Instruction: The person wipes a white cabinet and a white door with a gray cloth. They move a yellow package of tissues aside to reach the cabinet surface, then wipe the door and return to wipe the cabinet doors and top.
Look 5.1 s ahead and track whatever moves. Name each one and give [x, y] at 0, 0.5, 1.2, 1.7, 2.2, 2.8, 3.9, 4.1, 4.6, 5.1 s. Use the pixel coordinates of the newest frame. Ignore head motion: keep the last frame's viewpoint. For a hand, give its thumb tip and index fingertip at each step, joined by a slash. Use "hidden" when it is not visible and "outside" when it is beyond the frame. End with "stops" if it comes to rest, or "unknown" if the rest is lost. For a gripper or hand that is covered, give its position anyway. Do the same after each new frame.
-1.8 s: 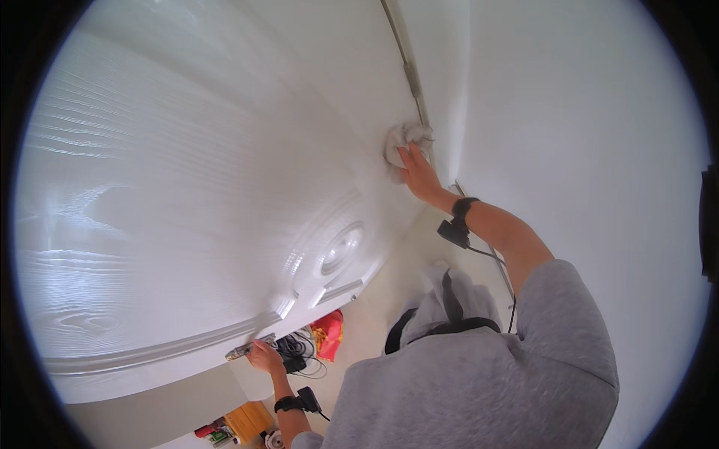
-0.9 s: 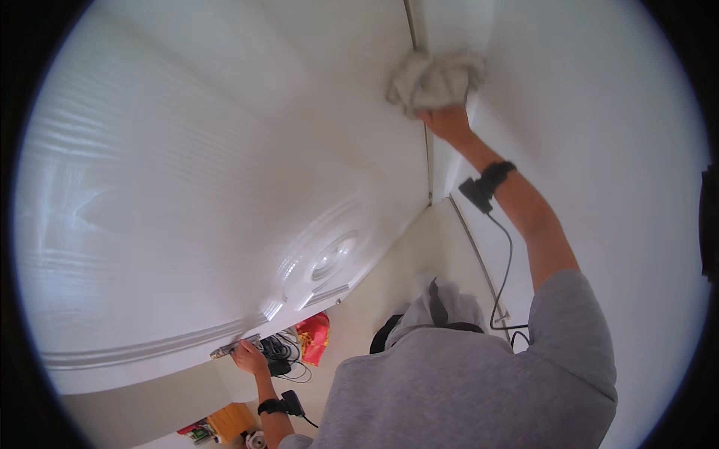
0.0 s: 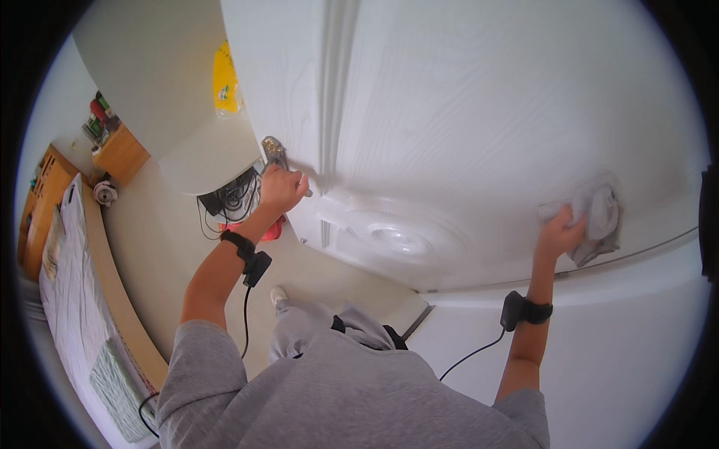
gray cloth: [590, 219] [522, 114] [304, 136] [257, 4] [298, 136] [383, 123] [295, 225] [292, 249] [291, 273] [298, 286]
white paneled door with metal handle: [461, 152] [483, 129] [520, 134] [509, 144] [518, 149] [477, 161] [411, 147] [414, 170] [408, 187] [378, 189]
left hand: [306, 178]/[296, 185] [320, 196]/[305, 195] [332, 205]/[319, 195] [334, 209]/[318, 200] [337, 215]/[323, 206] [332, 212]/[314, 204] [286, 251]/[288, 238] [242, 264]/[251, 251] [224, 224]/[215, 179] [237, 256]/[220, 218]
right hand: [569, 206]/[576, 205] [482, 114]/[495, 93] [300, 152]/[301, 139] [266, 37]/[246, 20] [297, 164]/[281, 150] [373, 138]/[370, 119] [304, 247]/[300, 228] [274, 257]/[278, 241] [277, 277]/[287, 273] [300, 293]/[310, 285]

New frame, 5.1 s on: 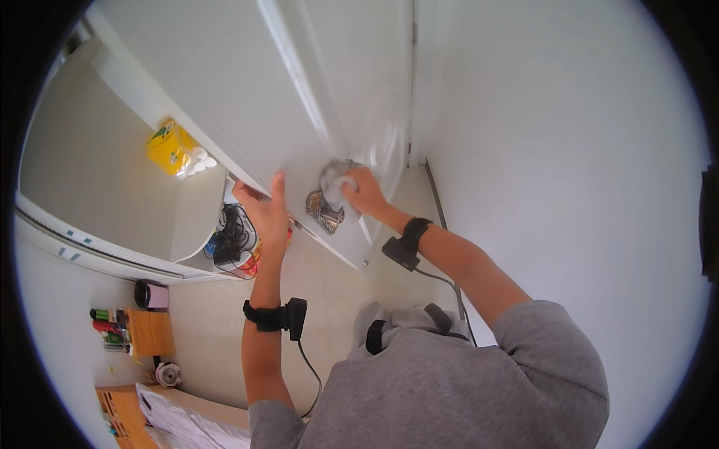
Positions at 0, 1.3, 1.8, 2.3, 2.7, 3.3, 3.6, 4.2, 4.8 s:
gray cloth: [340, 183] [500, 233] [506, 286] [459, 317] [286, 305] [161, 310] [117, 252] [67, 215] [45, 199]
white paneled door with metal handle: [326, 101] [482, 163] [529, 176] [110, 179] stops
left hand: [281, 175]/[250, 173] [463, 251]/[452, 230] [489, 251]/[476, 225] [383, 279]/[378, 261] [246, 324]/[243, 320] [176, 320]/[163, 307] [126, 282]/[114, 274] [105, 232]/[90, 233] [102, 226]/[105, 219]
right hand: [346, 184]/[346, 176] [508, 218]/[507, 212] [504, 269]/[504, 266] [430, 306]/[437, 293] [265, 291]/[273, 289] [156, 310]/[157, 306] [108, 239]/[109, 239] [75, 229]/[59, 219] [54, 208]/[43, 208]

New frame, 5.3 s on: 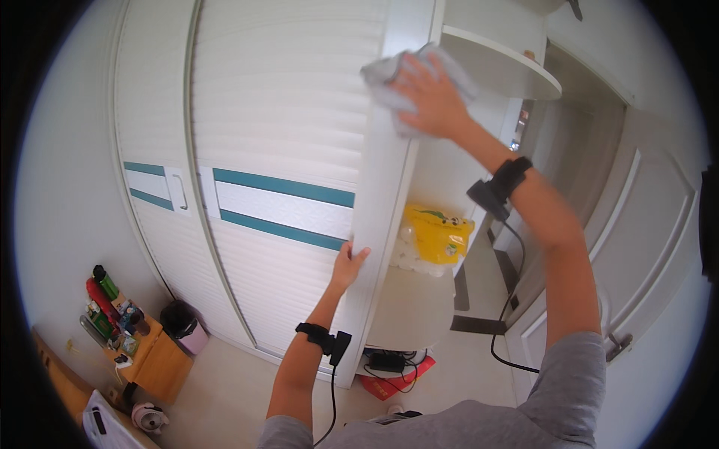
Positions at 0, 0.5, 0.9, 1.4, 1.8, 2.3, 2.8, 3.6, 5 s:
gray cloth: [416, 85] [397, 180] [396, 79] [511, 50] [553, 96] [413, 128] [394, 232] [412, 128] [411, 168]
left hand: [368, 249]/[359, 247] [367, 245]/[359, 245] [369, 248]/[360, 247] [362, 244]/[354, 244] [362, 249]/[354, 247] [365, 245]/[359, 246] [353, 246]/[350, 243] [322, 249]/[326, 244] [344, 241]/[355, 247]
right hand: [401, 120]/[390, 92] [401, 206]/[382, 194] [385, 110]/[372, 87] [486, 66]/[498, 39] [545, 93]/[558, 85] [423, 115]/[412, 113] [387, 233]/[380, 226] [413, 118]/[406, 113] [394, 171]/[412, 151]

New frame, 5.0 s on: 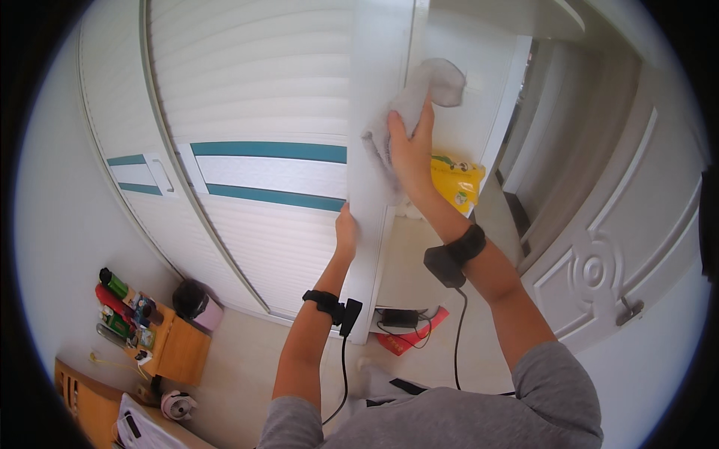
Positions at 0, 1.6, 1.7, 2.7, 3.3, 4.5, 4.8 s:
gray cloth: [413, 118] [409, 246] [404, 241] [326, 131] [195, 117] [211, 86] [203, 73]
left hand: [342, 204]/[356, 209] [217, 175]/[201, 156] [216, 176]/[201, 155] [221, 173]/[208, 154] [230, 178]/[222, 156] stops
right hand: [392, 122]/[414, 97] [397, 246]/[418, 244] [386, 238]/[405, 234] [315, 130]/[334, 115] [180, 134]/[184, 122] [199, 103]/[200, 83] [195, 89]/[197, 69]

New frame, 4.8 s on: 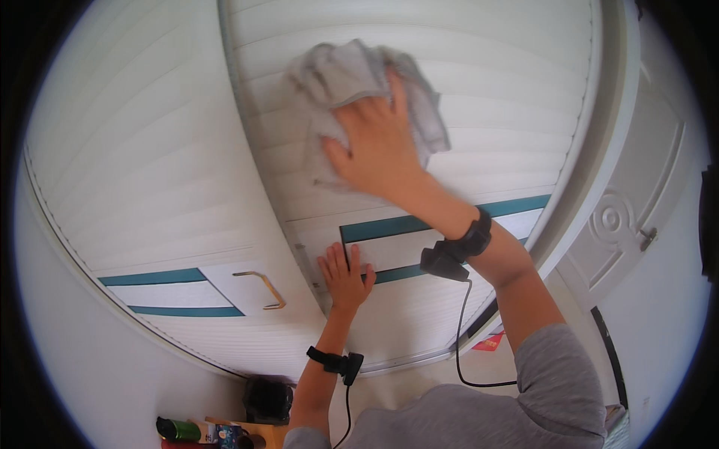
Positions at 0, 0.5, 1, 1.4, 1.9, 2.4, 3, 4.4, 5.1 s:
gray cloth: [365, 107] [559, 113] [463, 62] [442, 105] [548, 74] [409, 47] [489, 83] [279, 272] [225, 297]
left hand: [371, 265]/[356, 244] [354, 265]/[336, 245] [361, 273]/[344, 255] [383, 293]/[377, 274] [380, 261]/[365, 245] [372, 263]/[359, 246] [374, 273]/[360, 258] [304, 304]/[282, 289] [282, 333]/[260, 317]
right hand: [339, 139]/[340, 97] [548, 98]/[558, 82] [414, 63]/[431, 17] [416, 149]/[412, 103] [526, 85]/[536, 57] [382, 81]/[382, 34] [471, 111]/[468, 69] [291, 305]/[268, 281] [237, 330]/[214, 306]

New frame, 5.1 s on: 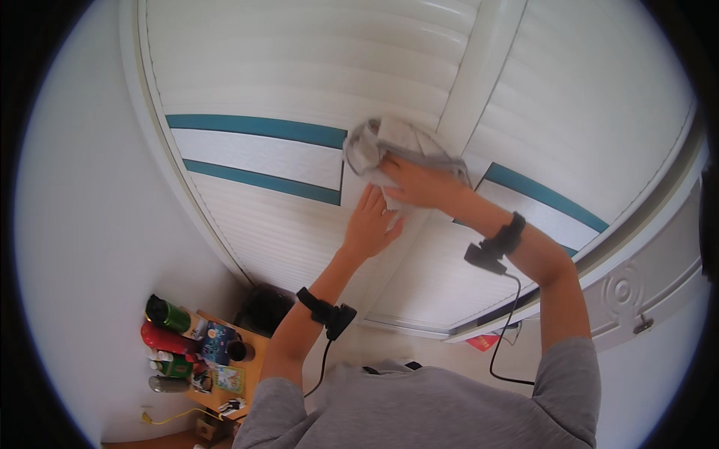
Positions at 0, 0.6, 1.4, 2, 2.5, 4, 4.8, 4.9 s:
gray cloth: [399, 157] [419, 130] [288, 123] [189, 100] [379, 96] [369, 141] [357, 196] [349, 211]
left hand: [399, 225]/[400, 197] [422, 172]/[403, 125] [293, 143]/[264, 109] [198, 97]/[182, 92] [389, 120]/[384, 67] [374, 168]/[378, 139] [364, 203]/[379, 194] [357, 216]/[374, 210]
right hand: [385, 191]/[375, 161] [450, 174]/[450, 143] [436, 163]/[460, 135] [427, 151]/[456, 129] [425, 150]/[453, 124] [427, 162]/[450, 135] stops

